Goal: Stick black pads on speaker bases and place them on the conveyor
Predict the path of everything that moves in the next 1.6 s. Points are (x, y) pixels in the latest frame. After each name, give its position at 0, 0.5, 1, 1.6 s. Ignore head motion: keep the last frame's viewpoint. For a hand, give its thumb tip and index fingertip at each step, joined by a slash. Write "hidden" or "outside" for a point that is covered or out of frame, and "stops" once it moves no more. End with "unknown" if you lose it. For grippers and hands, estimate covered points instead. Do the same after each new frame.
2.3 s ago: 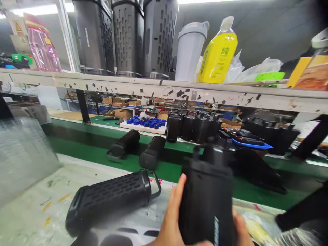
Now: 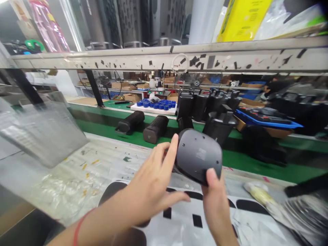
black speaker with handle: (198, 157) (181, 143) (189, 147) (201, 162)
left hand: (188, 194)/(177, 133) (192, 156)/(173, 123) (189, 156)/(179, 123) (196, 161)/(188, 131)
right hand: (195, 169)/(206, 155) (199, 214)/(210, 190) (186, 213)/(182, 199) (168, 201)/(166, 192)

